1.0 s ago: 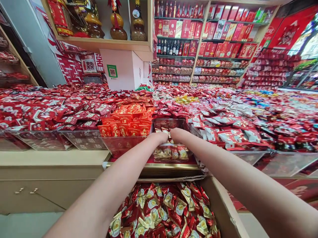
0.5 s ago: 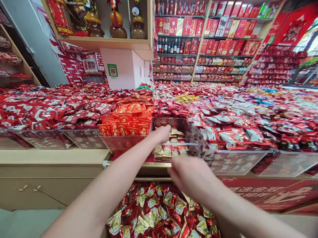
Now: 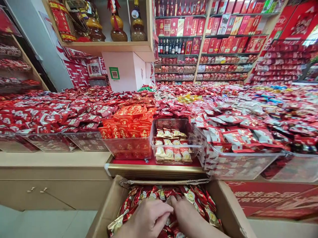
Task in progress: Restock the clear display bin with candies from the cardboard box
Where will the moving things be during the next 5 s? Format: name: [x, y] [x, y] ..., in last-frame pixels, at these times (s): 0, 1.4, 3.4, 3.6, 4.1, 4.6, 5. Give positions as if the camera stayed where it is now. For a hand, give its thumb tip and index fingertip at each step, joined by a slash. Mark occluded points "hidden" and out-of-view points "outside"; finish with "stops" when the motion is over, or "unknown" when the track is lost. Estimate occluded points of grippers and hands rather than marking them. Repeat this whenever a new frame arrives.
left hand: [168, 216]/[178, 214] [161, 197]/[157, 179] unknown
right hand: [180, 219]/[172, 209] [178, 205]/[171, 194] [168, 136]/[170, 132] [164, 179]/[167, 180] [185, 234]/[180, 231] unknown

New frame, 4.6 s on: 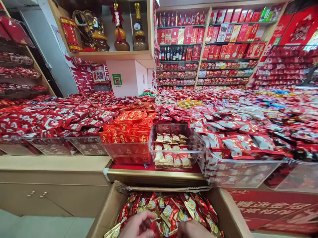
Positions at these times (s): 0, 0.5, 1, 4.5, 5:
red and gold candy packet: hidden [164, 208] [167, 214] [173, 141] [173, 142]

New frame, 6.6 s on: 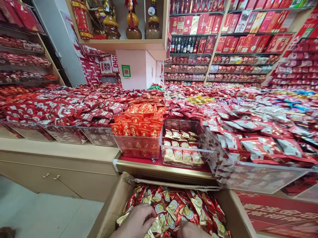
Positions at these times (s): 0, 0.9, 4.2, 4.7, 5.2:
red and gold candy packet: hidden [172, 202] [167, 141] stops
left hand: [151, 219]/[155, 220] [167, 194]/[170, 195] unknown
right hand: outside [180, 199]/[183, 207] [170, 151]/[168, 150] [169, 156]/[171, 151] [171, 156]/[170, 152]

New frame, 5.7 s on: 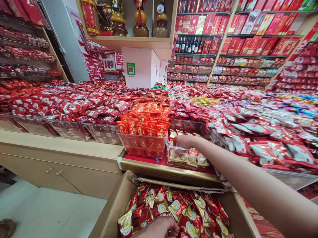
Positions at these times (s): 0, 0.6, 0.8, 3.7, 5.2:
red and gold candy packet: hidden hidden hidden [175, 212] [188, 139]
right hand: [176, 158]/[174, 151] [187, 149]/[182, 149] [186, 149]/[182, 148] [180, 222]/[182, 224] [193, 139]/[193, 139]

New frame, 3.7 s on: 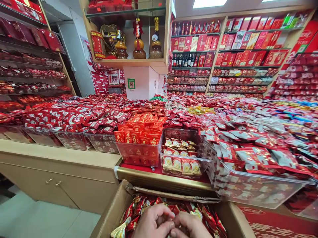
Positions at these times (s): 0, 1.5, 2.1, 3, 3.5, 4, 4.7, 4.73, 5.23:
red and gold candy packet: [170, 223] [182, 147] [177, 148] [175, 143] stops
left hand: [171, 225]/[172, 220] [155, 190]/[158, 185] [152, 206]/[154, 206] [157, 218]/[157, 218] [158, 222]/[158, 222] [155, 222]/[157, 221] [154, 224]/[157, 223] [154, 223]/[157, 222] [150, 234]/[155, 216]
right hand: [172, 232]/[174, 235] [185, 147]/[184, 147] [179, 154]/[179, 153] [177, 152]/[176, 153] [178, 153]/[177, 151] [178, 151]/[179, 150] [176, 145]/[178, 147] [176, 142]/[178, 145] [164, 225]/[162, 218]

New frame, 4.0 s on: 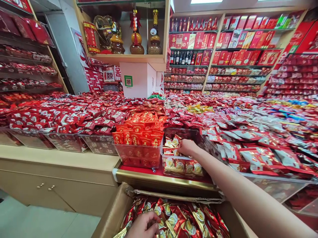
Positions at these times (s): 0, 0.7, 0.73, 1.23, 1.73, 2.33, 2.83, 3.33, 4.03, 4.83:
red and gold candy packet: hidden hidden hidden hidden hidden [161, 220] [161, 213] [163, 214] [173, 211] hidden
left hand: [158, 226]/[160, 225] [157, 227]/[160, 226] [157, 226]/[160, 225] outside/[157, 219] [151, 228]/[160, 216] [162, 218]/[162, 213] [164, 216]/[163, 211] [161, 212]/[163, 212] [160, 230]/[163, 214] unknown
right hand: [179, 151]/[180, 150] [178, 145]/[179, 147] [177, 142]/[179, 145] [167, 227]/[164, 220] unknown

